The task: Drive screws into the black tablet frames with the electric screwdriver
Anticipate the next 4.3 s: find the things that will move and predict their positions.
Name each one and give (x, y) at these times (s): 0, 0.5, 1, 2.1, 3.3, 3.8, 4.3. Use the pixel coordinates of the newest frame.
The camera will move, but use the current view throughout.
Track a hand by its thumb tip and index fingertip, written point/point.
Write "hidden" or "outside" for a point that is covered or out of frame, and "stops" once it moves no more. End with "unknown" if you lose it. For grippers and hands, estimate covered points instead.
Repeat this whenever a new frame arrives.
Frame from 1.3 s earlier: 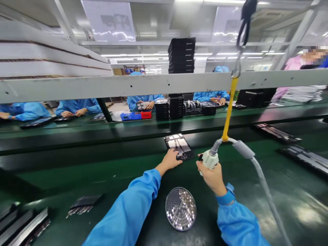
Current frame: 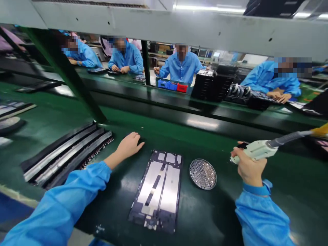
white electric screwdriver: (256, 150) (255, 151) (256, 149) (256, 151) (224, 148) (200, 146) (200, 145)
left hand: (142, 144)/(140, 143) (140, 140)/(137, 141) (144, 132)/(142, 134) (180, 162)/(181, 162) unknown
right hand: (233, 147)/(239, 145) (233, 147)/(237, 144) (235, 147)/(238, 145) (232, 147)/(238, 145) (201, 148)/(204, 142) (189, 146)/(193, 142) (186, 149)/(187, 141)

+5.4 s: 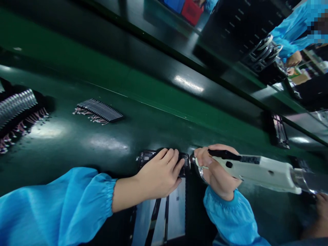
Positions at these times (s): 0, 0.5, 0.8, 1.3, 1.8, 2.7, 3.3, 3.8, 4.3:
white electric screwdriver: (251, 170) (247, 172) (303, 191) (276, 182) (269, 179) (261, 195) (247, 189) stops
right hand: (205, 156)/(212, 150) (200, 158)/(206, 155) (245, 170)/(255, 161) (230, 165)/(241, 161) (227, 165)/(234, 159) (203, 173)/(210, 166) (202, 172)/(206, 165) (199, 171)/(202, 169) (198, 171)/(203, 166)

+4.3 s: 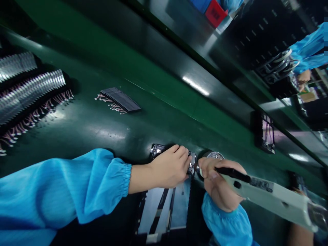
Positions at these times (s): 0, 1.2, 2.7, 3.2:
white electric screwdriver: (260, 192) outside (267, 180) (263, 176)
black tablet frame with silver panels: (165, 193) (167, 167) (199, 75) (199, 75)
left hand: (190, 175)/(190, 157) (156, 194)/(168, 194) (183, 125)/(184, 115) (184, 125)/(185, 115)
right hand: (211, 170)/(218, 166) (296, 179)/(312, 179) (236, 167)/(240, 162) (232, 164)/(237, 161)

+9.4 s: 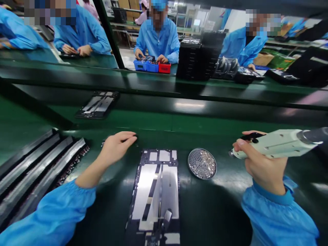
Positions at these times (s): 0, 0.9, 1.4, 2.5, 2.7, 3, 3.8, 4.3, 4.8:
white electric screwdriver: (274, 145) (263, 144) (234, 142) (203, 148) (203, 148) (203, 149) (225, 146) (222, 147) (209, 161)
left hand: (137, 139)/(136, 141) (176, 162)/(180, 156) (181, 177)/(183, 162) (185, 182)/(188, 167) (185, 181)/(187, 166) (184, 182)/(187, 167) (179, 179)/(185, 168) (180, 182)/(183, 165) (180, 182)/(180, 163)
right hand: (237, 139)/(244, 135) (229, 141)/(237, 137) (205, 140)/(209, 133) (187, 152)/(184, 144) (186, 152)/(184, 146) (185, 153)/(183, 146) (205, 150)/(204, 142) (203, 149)/(203, 142) (186, 162)/(185, 153)

